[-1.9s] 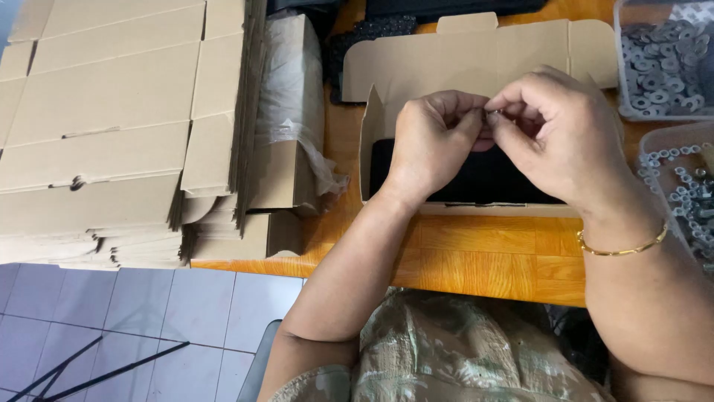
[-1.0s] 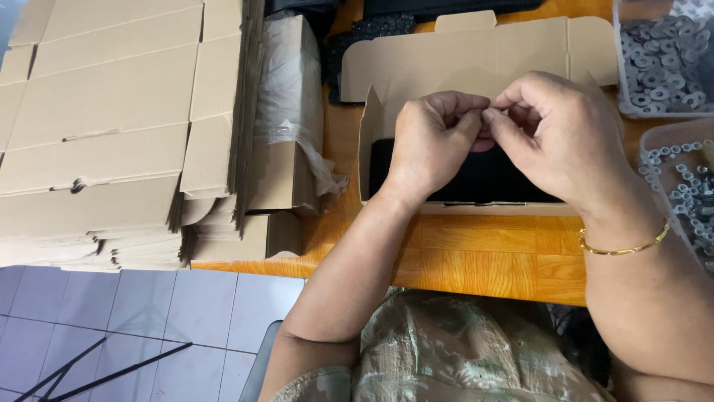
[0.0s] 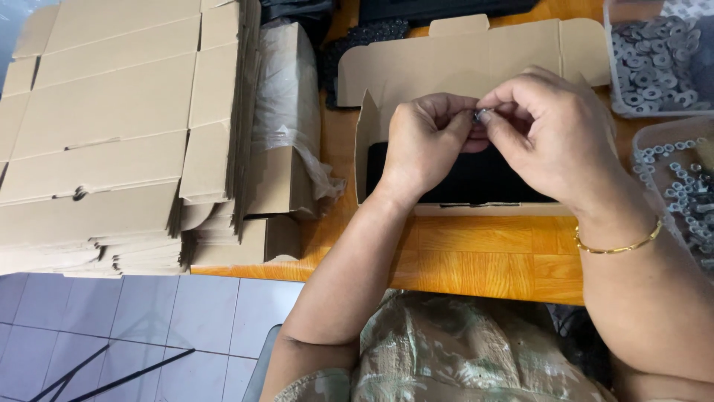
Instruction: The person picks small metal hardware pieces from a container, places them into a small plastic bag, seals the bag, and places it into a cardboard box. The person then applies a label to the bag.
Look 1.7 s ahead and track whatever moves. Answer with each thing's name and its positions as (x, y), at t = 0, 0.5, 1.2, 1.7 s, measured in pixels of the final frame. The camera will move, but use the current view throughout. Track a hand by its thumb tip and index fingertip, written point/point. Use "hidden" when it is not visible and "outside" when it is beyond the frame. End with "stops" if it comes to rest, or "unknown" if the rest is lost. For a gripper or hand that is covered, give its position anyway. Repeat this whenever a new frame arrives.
small bolt with washer and nut: (479, 115) (482, 117) (475, 153) hidden
left hand: (472, 114)/(488, 110) (476, 113)/(496, 110) (457, 164)/(464, 161) (451, 157)/(455, 150)
right hand: (489, 113)/(486, 110) (491, 109)/(495, 111) (492, 154)/(492, 153) (479, 163)/(480, 161)

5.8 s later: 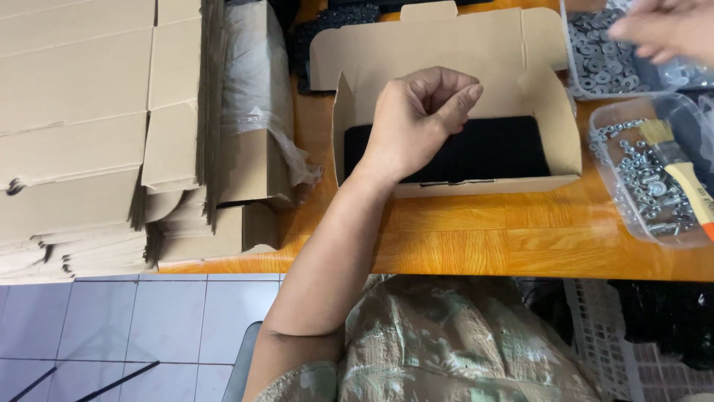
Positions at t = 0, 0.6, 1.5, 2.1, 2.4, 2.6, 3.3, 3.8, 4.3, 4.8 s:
small silver bolt: hidden (497, 99) (487, 90) (489, 94) (484, 92) (481, 93) (474, 98) (473, 97) (470, 98) (466, 95)
flat metal washer: hidden hidden hidden (502, 94) (492, 91) (485, 88) (476, 98) (473, 97) (469, 99) (466, 95)
left hand: (476, 93)/(478, 94) (480, 108)/(487, 97) (474, 100)/(481, 88) (475, 104)/(484, 90) (477, 102)/(483, 95) (475, 98)/(481, 92) (465, 94)/(466, 71) (466, 93)/(467, 72) (464, 94)/(463, 75) (461, 88)/(460, 72)
right hand: (587, 48)/(606, 45) (522, 100)/(510, 77) (598, 60)/(608, 56) (509, 94)/(501, 77) (491, 90)/(487, 76) (489, 92)/(488, 72) (477, 99)/(475, 84) (478, 98)/(478, 84) (601, 87)/(606, 85) (617, 174)/(626, 164)

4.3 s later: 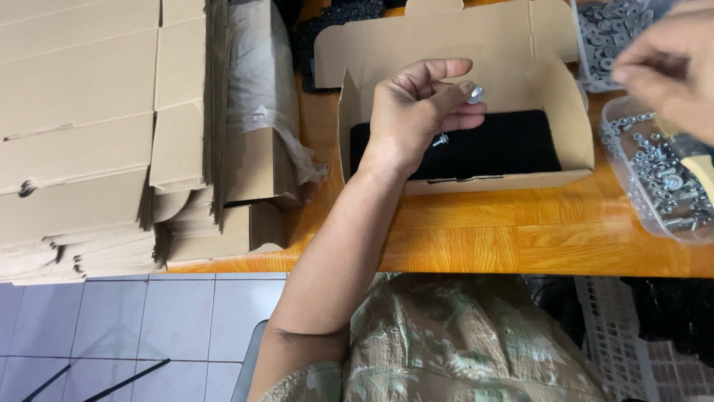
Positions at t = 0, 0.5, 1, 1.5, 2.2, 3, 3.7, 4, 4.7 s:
flat metal washer: (475, 94) (472, 90) (475, 91) (480, 102) hidden hidden (463, 98) stops
small silver hex nut: hidden hidden (633, 116) (500, 102) (482, 101) (477, 96) stops
right hand: (612, 78)/(617, 76) (629, 167)/(638, 157) (634, 125)/(629, 104) (493, 106)/(495, 94) (476, 102)/(489, 100) (471, 95)/(488, 101) (476, 95)/(482, 96) (484, 99)/(478, 90) (480, 101)/(476, 92)

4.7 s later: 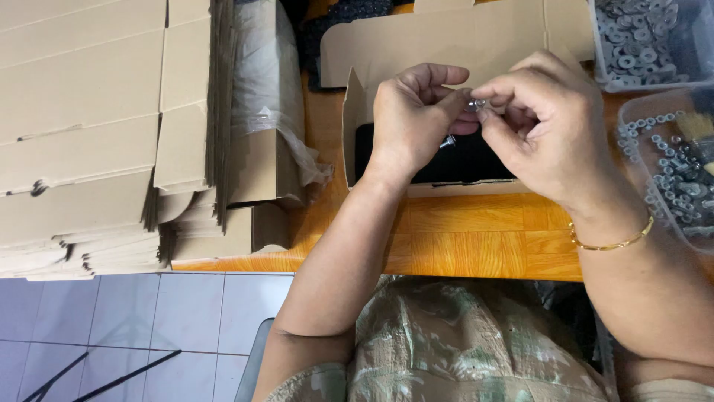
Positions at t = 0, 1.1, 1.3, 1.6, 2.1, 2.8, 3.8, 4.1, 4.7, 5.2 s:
right hand: (486, 105)/(482, 96) (485, 102)/(484, 96) (476, 102)/(498, 109) (482, 102)/(493, 107) (480, 110)/(494, 101) (478, 107)/(495, 106) (488, 104)/(483, 100) (480, 105)/(494, 99) (482, 105)/(485, 99) (483, 104)/(485, 104)

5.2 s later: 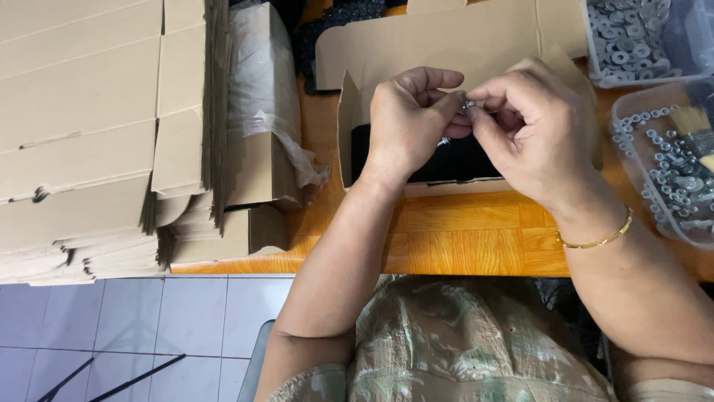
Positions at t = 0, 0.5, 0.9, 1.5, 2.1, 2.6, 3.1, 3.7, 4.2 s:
small silver bolt: (466, 105) (467, 105) (465, 105) (468, 102) (468, 107) (468, 109) (472, 107) (469, 106) (485, 96)
small silver hex nut: (471, 104) (472, 104) (469, 105) (472, 102) (473, 106) (471, 108) (478, 106) (472, 107) (491, 95)
left hand: (462, 94)/(466, 85) (465, 96)/(469, 87) (464, 97)/(468, 86) (464, 94)/(467, 85) (464, 96)/(469, 86) (465, 96)/(470, 87) (466, 96)/(470, 88) (467, 95)/(470, 87) (475, 93)/(485, 73)
right hand: (475, 102)/(476, 101) (470, 98)/(485, 110) (471, 103)/(478, 106) (466, 110)/(487, 104) (478, 105)/(478, 103) (477, 104)/(479, 103) (471, 102)/(487, 113) (477, 106)/(480, 105) (487, 96)/(499, 100)

